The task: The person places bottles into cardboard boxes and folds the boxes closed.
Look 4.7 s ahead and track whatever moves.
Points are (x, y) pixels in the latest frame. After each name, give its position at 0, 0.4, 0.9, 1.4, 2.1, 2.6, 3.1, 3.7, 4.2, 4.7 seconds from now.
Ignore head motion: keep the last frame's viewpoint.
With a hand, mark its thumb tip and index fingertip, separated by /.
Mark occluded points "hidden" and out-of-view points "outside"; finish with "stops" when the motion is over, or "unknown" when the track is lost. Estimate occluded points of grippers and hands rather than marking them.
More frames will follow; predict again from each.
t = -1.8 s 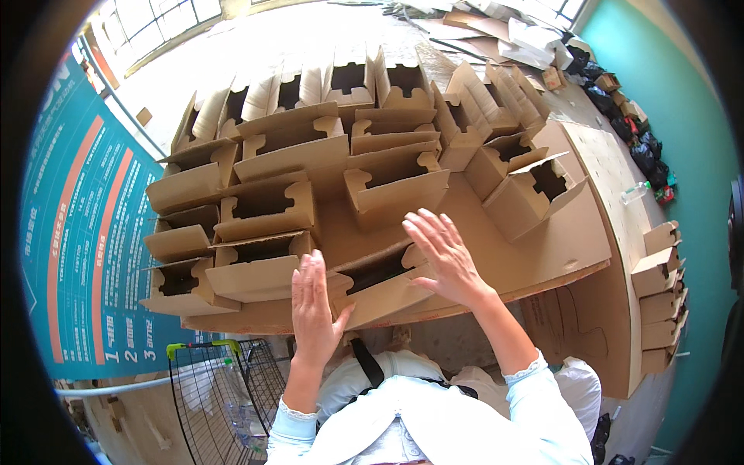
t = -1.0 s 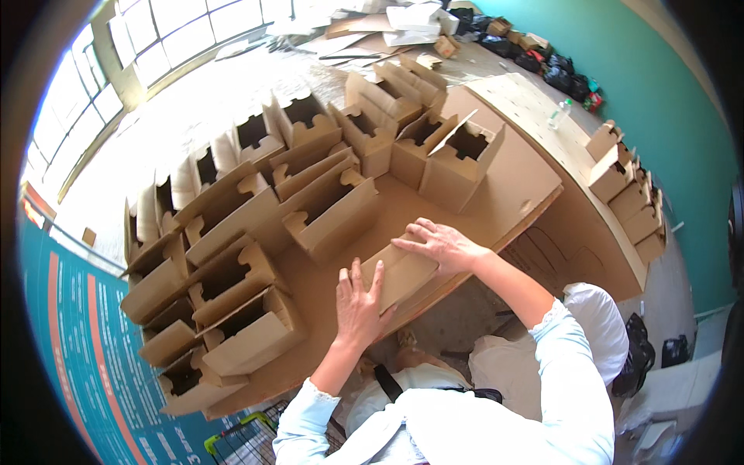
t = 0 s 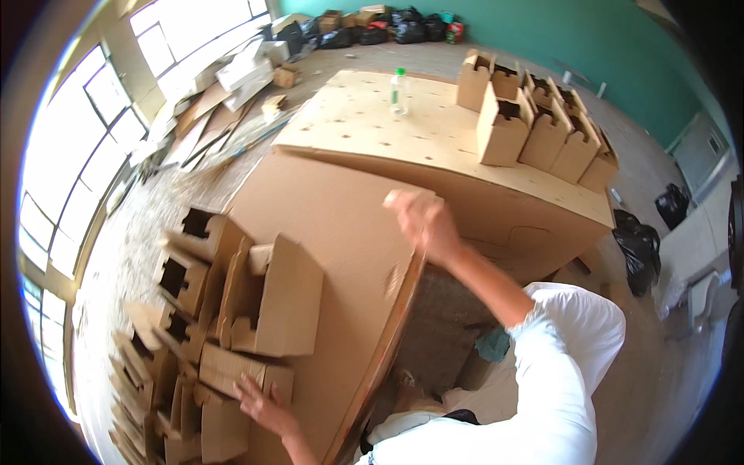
wide brown cardboard box: (503, 127) (509, 132) (496, 139) (478, 302) outside outside (266, 450) (258, 400) (271, 416) (268, 451)
left hand: (271, 386)/(242, 374) (272, 387)/(243, 376) (272, 386)/(244, 374) (279, 417)/(248, 401) outside outside outside outside outside unknown
right hand: (406, 219)/(397, 212) (490, 131)/(496, 123) (513, 153)/(519, 143) (538, 305)/(537, 296) outside outside (298, 455)/(276, 455) (291, 411)/(279, 403) (294, 426)/(277, 430) outside

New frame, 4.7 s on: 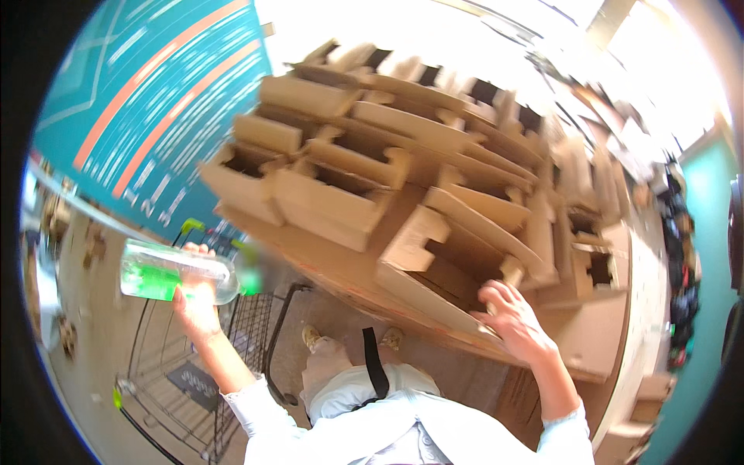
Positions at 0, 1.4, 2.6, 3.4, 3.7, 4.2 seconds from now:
wide brown cardboard box: (453, 263) (461, 256) (497, 280) (449, 256) (449, 255) (468, 256)
clear bottle with green cap and label: (186, 274) hidden hidden (492, 268) stops
clear bottle with green cap and label: hidden hidden (250, 286) (386, 168) (479, 269) (475, 256)
left hand: (177, 284)/(188, 239) (417, 248)/(431, 219) (265, 300)/(252, 290) (369, 206)/(368, 131) (442, 287)/(465, 252) (431, 258)/(434, 231)
right hand: (484, 331)/(474, 316) (507, 321)/(502, 310) (557, 319)/(550, 303) (488, 322)/(485, 309) (482, 324)/(483, 313) (491, 323)/(510, 304)

